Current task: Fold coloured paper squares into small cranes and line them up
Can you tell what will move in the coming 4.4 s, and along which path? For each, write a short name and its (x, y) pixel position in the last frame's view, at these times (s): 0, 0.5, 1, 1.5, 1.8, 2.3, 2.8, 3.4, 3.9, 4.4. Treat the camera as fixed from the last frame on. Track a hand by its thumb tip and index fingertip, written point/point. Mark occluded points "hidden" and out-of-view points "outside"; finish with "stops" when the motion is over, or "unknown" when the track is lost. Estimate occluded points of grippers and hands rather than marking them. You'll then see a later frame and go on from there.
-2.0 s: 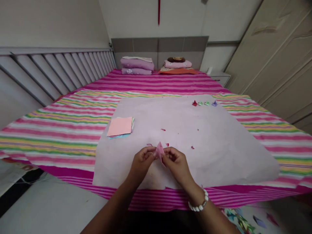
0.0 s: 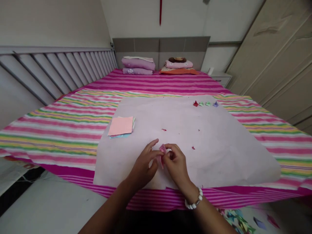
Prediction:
folded pink origami paper: (162, 153) (160, 157) (158, 156) (157, 158) (159, 159) (158, 158) stops
left hand: (154, 160)/(163, 154) (162, 165)/(162, 160) (163, 164)/(160, 156) (156, 163)/(161, 154) (156, 165)/(161, 158) (159, 168)/(161, 159) (162, 164)/(161, 160) (162, 170)/(160, 146) (158, 167)/(158, 151) (159, 169)/(159, 147)
right hand: (164, 153)/(161, 149) (162, 155)/(161, 150) (165, 154)/(156, 151) (164, 159)/(156, 163) (165, 161)/(158, 163) (165, 163)/(159, 163) (162, 156)/(158, 158) (161, 159)/(162, 160) (163, 164)/(162, 165) (158, 165)/(156, 151)

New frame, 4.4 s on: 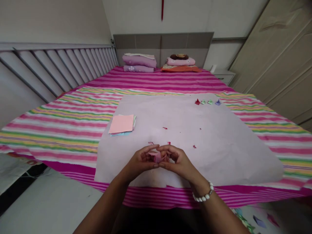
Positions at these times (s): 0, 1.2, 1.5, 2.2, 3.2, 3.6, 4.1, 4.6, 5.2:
folded pink origami paper: (157, 156) (154, 164) (155, 163) (156, 162) (159, 169) (159, 170) (159, 162) (155, 161) (160, 160)
left hand: (159, 167)/(160, 146) (156, 177)/(161, 148) (157, 173)/(160, 159) (155, 171)/(159, 160) (155, 173)/(156, 167) (154, 175)/(157, 165) (154, 162)/(150, 161) (152, 160)/(150, 155) (161, 165)/(157, 153)
right hand: (159, 164)/(157, 150) (164, 165)/(153, 143) (164, 166)/(152, 146) (166, 167)/(156, 161) (164, 164)/(157, 166) (164, 168)/(165, 171) (166, 163)/(165, 167) (167, 162)/(164, 163) (166, 164)/(164, 164)

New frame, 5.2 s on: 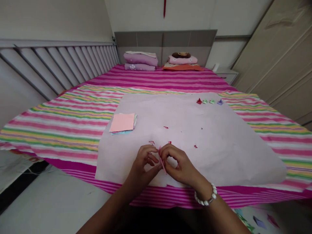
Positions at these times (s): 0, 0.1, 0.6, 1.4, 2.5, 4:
folded pink origami paper: (161, 159) (162, 161) (163, 164) (163, 164) (160, 161) (154, 152)
left hand: (162, 165)/(158, 152) (161, 166)/(162, 159) (161, 171)/(164, 172) (164, 167)/(166, 171) (163, 166)/(159, 166) (158, 156)/(160, 160)
right hand: (167, 163)/(165, 164) (167, 164)/(165, 164) (168, 167)/(166, 171) (165, 161)/(167, 163) (162, 162)/(164, 161) (160, 160)/(159, 154)

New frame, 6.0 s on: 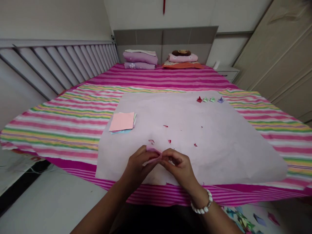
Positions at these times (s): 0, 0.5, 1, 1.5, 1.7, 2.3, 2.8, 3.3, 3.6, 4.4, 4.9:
folded pink origami paper: (154, 155) (155, 153) (158, 155) (160, 161) (160, 160) (159, 164) (161, 167) (164, 166) (161, 162) (157, 158) (158, 153)
left hand: (159, 159)/(162, 157) (159, 156)/(159, 158) (158, 157)/(163, 157) (153, 159)/(161, 157) (154, 161)/(161, 159) (153, 158)/(156, 151) (156, 162)/(159, 161) (158, 166)/(160, 166) (158, 163)/(156, 169) (158, 155)/(157, 160) (157, 154)/(152, 143)
right hand: (160, 161)/(160, 158) (159, 159)/(161, 159) (161, 158)/(160, 154) (163, 156)/(159, 152) (164, 156)/(158, 154) (166, 162)/(156, 158) (163, 164)/(160, 166) (160, 163)/(162, 166) (160, 156)/(159, 165) (154, 163)/(161, 165) (157, 161)/(159, 162)

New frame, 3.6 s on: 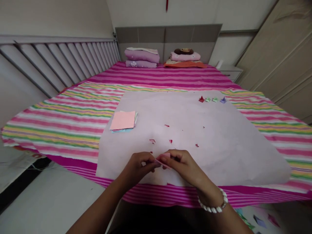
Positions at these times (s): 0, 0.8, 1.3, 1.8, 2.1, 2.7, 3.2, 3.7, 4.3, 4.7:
folded pink origami paper: (162, 162) (159, 158) (159, 153) (157, 154) (156, 156) (159, 152) (159, 152) (162, 151) (161, 156) (161, 154)
left hand: (159, 163)/(158, 168) (159, 155)/(159, 159) (159, 153)/(153, 143) (156, 149)/(152, 140) (158, 149)/(154, 160) (160, 154)/(148, 151) (160, 156)/(150, 151) (158, 155)/(155, 150) (156, 157)/(158, 156) (161, 157)/(159, 151)
right hand: (162, 156)/(161, 165) (156, 163)/(162, 165) (158, 161)/(161, 162) (155, 161)/(158, 168) (155, 162)/(160, 171) (159, 162)/(159, 154) (163, 158)/(165, 146) (162, 159)/(162, 143) (165, 159)/(163, 156) (164, 157)/(163, 156)

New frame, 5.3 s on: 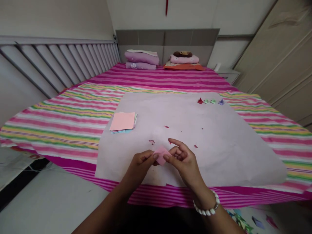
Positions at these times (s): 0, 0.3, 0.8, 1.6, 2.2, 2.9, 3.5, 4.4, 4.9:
left hand: (159, 154)/(161, 160) (155, 154)/(158, 147) (159, 158)/(161, 150) (157, 158)/(159, 158) (159, 160)/(165, 153) (158, 158)/(163, 155) (156, 157)/(160, 157) (153, 152)/(151, 157) (157, 158)/(151, 157)
right hand: (164, 154)/(168, 140) (168, 153)/(168, 145) (163, 157)/(163, 152) (164, 159)/(166, 148) (166, 158)/(169, 154) (166, 157)/(167, 149) (166, 156)/(163, 157) (164, 156)/(167, 161) (164, 153)/(165, 161)

